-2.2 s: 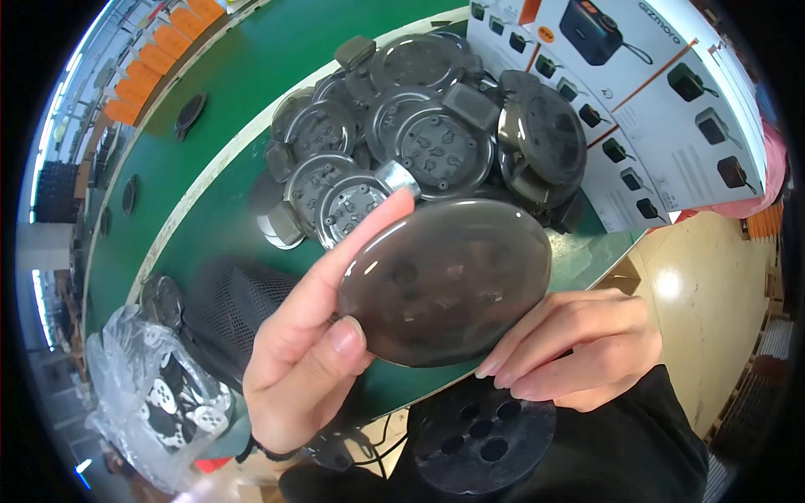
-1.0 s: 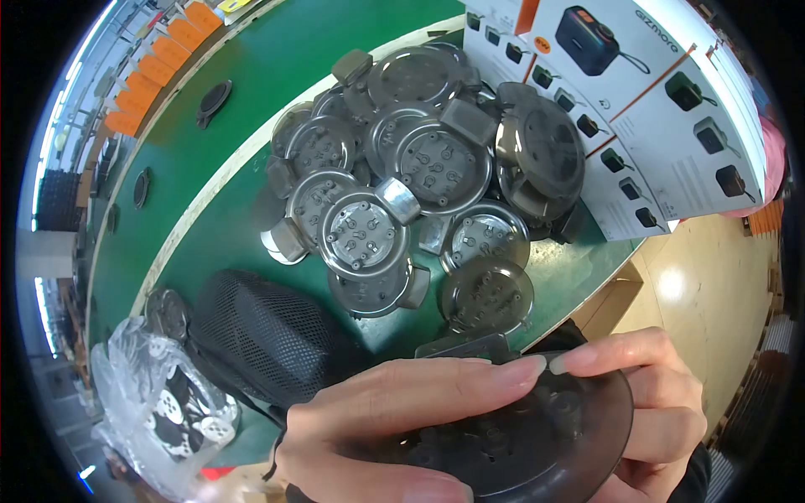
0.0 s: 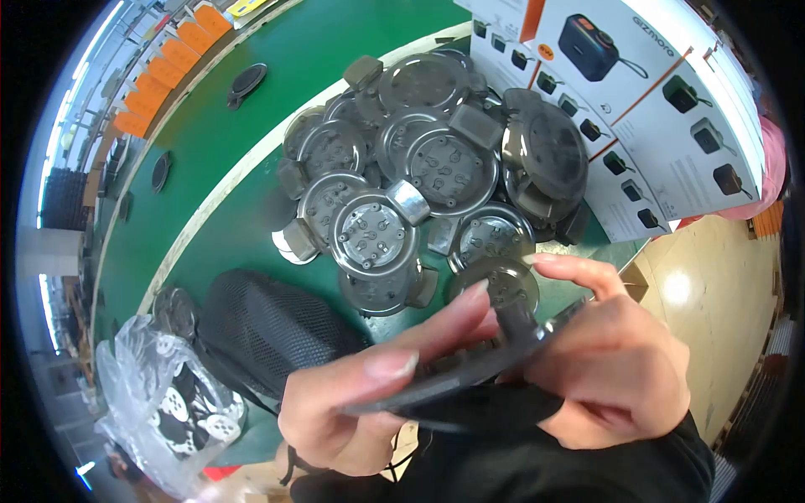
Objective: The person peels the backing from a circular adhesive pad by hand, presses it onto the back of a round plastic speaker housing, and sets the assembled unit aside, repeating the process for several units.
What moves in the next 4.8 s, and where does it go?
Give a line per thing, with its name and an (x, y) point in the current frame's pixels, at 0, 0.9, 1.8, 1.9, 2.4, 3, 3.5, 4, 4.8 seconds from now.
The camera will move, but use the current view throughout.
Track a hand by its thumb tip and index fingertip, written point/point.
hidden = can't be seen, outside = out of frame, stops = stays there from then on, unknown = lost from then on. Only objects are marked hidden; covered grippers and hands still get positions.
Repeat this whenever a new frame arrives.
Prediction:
round smoky plastic speaker housing: (465, 365) (421, 324) (489, 315) (494, 314) (710, 358) (210, 154) (182, 143) stops
round black adhesive pad: (481, 409) (434, 358) (485, 337) (489, 336) (688, 385) (208, 151) (180, 142) stops
round black adhesive pad: (279, 210) (279, 210) (279, 210) (279, 210) (279, 210) (279, 210) (214, 246) hidden (372, 348)
left hand: (399, 423)/(405, 324) (388, 393)/(326, 319) (359, 395)/(280, 307) (354, 395)/(267, 312) (353, 401)/(286, 316) (202, 156)/(206, 158) (291, 243)/(264, 195) (235, 203)/(234, 209) (352, 487)/(333, 299)
right hand: (494, 392)/(546, 383) (485, 359)/(517, 347) (463, 320)/(518, 329) (463, 316)/(518, 323) (467, 297)/(555, 262) (528, 323)/(547, 302) (502, 348)/(516, 324) (495, 345)/(505, 311) (392, 435)/(402, 440)

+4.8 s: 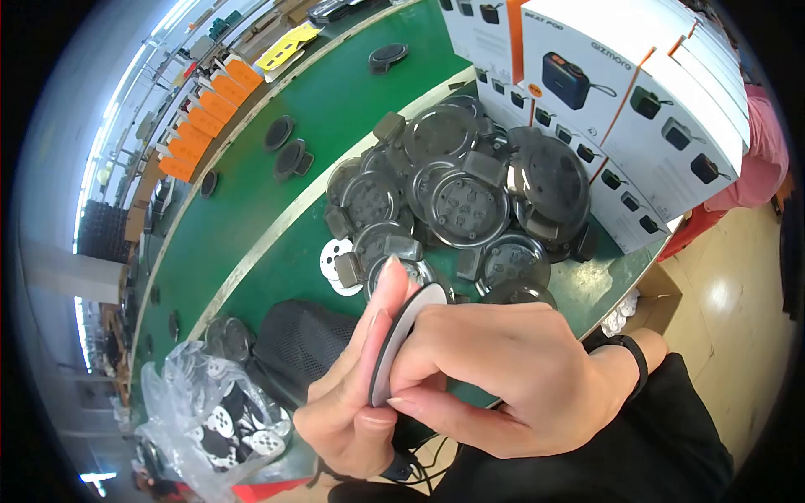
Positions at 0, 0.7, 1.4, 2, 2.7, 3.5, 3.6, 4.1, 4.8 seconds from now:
round smoky plastic speaker housing: (518, 297) (518, 297) (518, 297) (518, 297) (518, 297) (514, 330) (507, 322) (484, 322) (430, 297)
round black adhesive pad: (402, 340) (408, 342) (432, 338) (493, 326) (587, 371) (616, 332) (610, 335) (598, 415) (440, 451)
white round backing paper: (407, 337) (418, 305) (442, 330) (644, 287) hidden hidden hidden hidden hidden
left hand: (377, 417)/(374, 297) (428, 403)/(394, 314) (433, 390)/(419, 309) (438, 317)/(468, 323) (562, 346)/(589, 334) (510, 320)/(522, 281) (508, 318)/(514, 294) (492, 383)/(510, 363) (344, 339)/(349, 283)
right hand: (411, 391)/(415, 385) (416, 396)/(423, 391) (459, 379)/(470, 375) (650, 294)/(651, 302) (581, 371)/(563, 333) (624, 315)/(622, 294) (619, 323)/(614, 301) (599, 389)/(601, 369) (471, 420)/(473, 417)

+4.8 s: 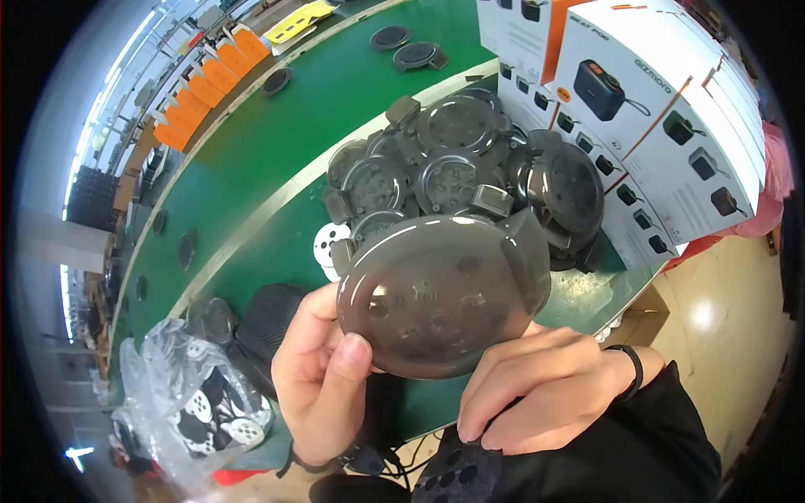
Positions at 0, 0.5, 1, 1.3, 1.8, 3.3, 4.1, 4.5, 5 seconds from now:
round smoky plastic speaker housing: (438, 297) (408, 368) (419, 299) (436, 363) (452, 380) (423, 408) (406, 343) (362, 313) (377, 319)
round black adhesive pad: (458, 470) (445, 461) (457, 422) (472, 463) hidden hidden (440, 409) (428, 356) (435, 338)
left hand: (357, 346)/(360, 278) (395, 336)/(420, 312) (366, 370)/(382, 284) (329, 410)/(350, 386) (293, 451)/(334, 414) (302, 446)/(317, 420) (357, 391)/(317, 350) (382, 374)/(317, 321) (377, 371)/(321, 321)
right hand: (486, 435)/(490, 433) (489, 440)/(484, 424) (516, 381)/(519, 389) (521, 412)/(532, 382) (517, 392)/(537, 369) (489, 415)/(502, 392) (455, 391)/(506, 388) (459, 371)/(507, 364) (463, 363)/(505, 356)

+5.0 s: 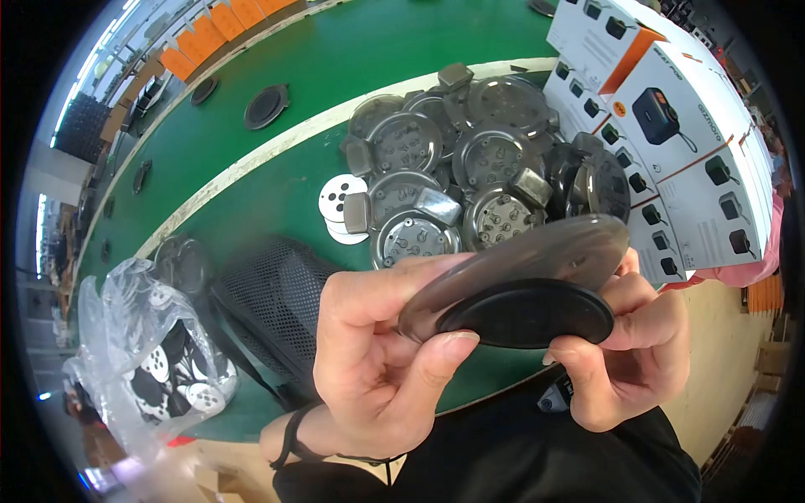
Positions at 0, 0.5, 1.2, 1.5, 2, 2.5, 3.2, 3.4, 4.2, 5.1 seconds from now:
round smoky plastic speaker housing: (513, 277) (488, 292) (505, 273) (473, 241) (254, 124) (399, 43) stops
round black adhesive pad: (525, 313) (470, 329) (469, 298) (446, 255) (253, 122) (422, 29) stops
round black adhesive pad: (341, 199) (341, 199) (341, 199) (341, 199) (341, 199) (351, 197) (300, 204) (339, 198) (508, 268) (506, 289)
white round backing paper: hidden hidden hidden hidden (386, 179) (384, 185) (332, 198) (483, 184) (704, 235) (640, 259)
left hand: (460, 349)/(408, 272) (472, 345)/(385, 275) (467, 336)/(392, 251) (451, 273)/(395, 192) (238, 129)/(242, 120) (361, 221)/(336, 179) (284, 201)/(278, 189) (317, 195)/(311, 186) (491, 333)/(484, 239) (470, 374)/(481, 289)
right hand: (550, 343)/(602, 337) (550, 336)/(606, 336) (555, 283)/(597, 302) (530, 254)/(583, 266) (602, 301)/(617, 299) (569, 335)/(582, 323) (524, 333)/(538, 321) (487, 334)/(499, 304) (537, 331)/(557, 323) (555, 353)/(575, 343)

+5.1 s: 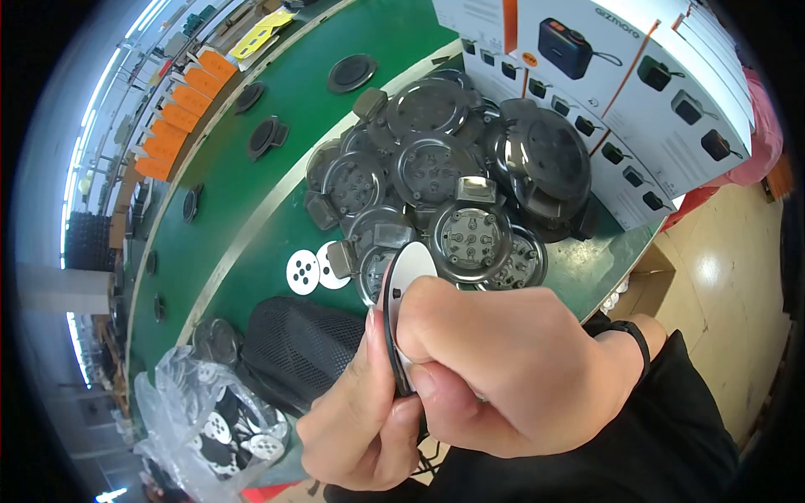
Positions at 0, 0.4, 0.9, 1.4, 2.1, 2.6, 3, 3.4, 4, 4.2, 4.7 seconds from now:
round smoky plastic speaker housing: (551, 153) (551, 153) (551, 153) (551, 153) (534, 149) (400, 230) (420, 286) (407, 279) (440, 399) (453, 416) (459, 407)
round black adhesive pad: (395, 314) (429, 324) (505, 312) (611, 278) (647, 296) (489, 385) (454, 430) (442, 381) (451, 464) hidden hidden
white round backing paper: (406, 292) (535, 329) (644, 264) hidden hidden hidden hidden hidden hidden hidden hidden
left hand: (399, 389)/(371, 321) (345, 312)/(350, 329) (457, 311)/(464, 258) (566, 274)/(572, 251) (513, 146)/(499, 119) (359, 258)/(360, 215) (366, 335)/(358, 252) (346, 334)/(334, 256) (326, 429)/(319, 381) (286, 436)/(299, 378) (305, 456)/(390, 361)
right hand: (420, 372)/(421, 364) (596, 327)/(600, 332) (646, 289)/(643, 276) (628, 310)/(637, 294) (646, 300)/(651, 289) (516, 361)/(511, 351) (503, 402)/(504, 389) (502, 342)/(498, 335) (507, 418)/(531, 392) (533, 401)/(543, 385) (514, 439)/(548, 398)

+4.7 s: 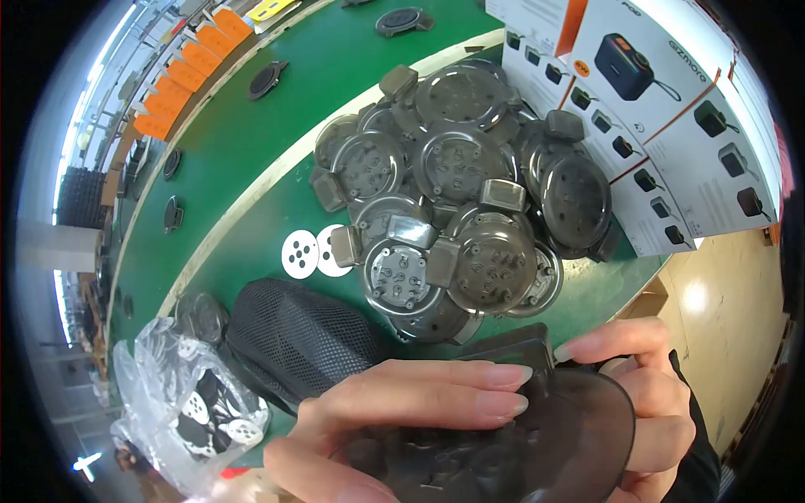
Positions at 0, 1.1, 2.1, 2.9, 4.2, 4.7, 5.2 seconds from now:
round smoky plastic speaker housing: (491, 443) (438, 368) (513, 346) (233, 132) (205, 146) stops
round black adhesive pad: hidden (403, 441) (524, 382) (231, 131) (200, 144) stops
round adhesive pad with white backing: (299, 254) (299, 254) (299, 254) (299, 254) (424, 278) (416, 301) (432, 324)
left hand: outside/(491, 449) (421, 403)/(377, 334) (408, 404)/(331, 307) (218, 138)/(228, 134) (427, 422)/(407, 343) (404, 413)/(406, 354) (416, 439)/(429, 363)
right hand: (547, 479)/(585, 441) (510, 386)/(556, 369) (509, 337)/(598, 320) (555, 247)/(586, 215) (457, 408)/(484, 394) (454, 429)/(475, 417) (481, 447)/(492, 433)

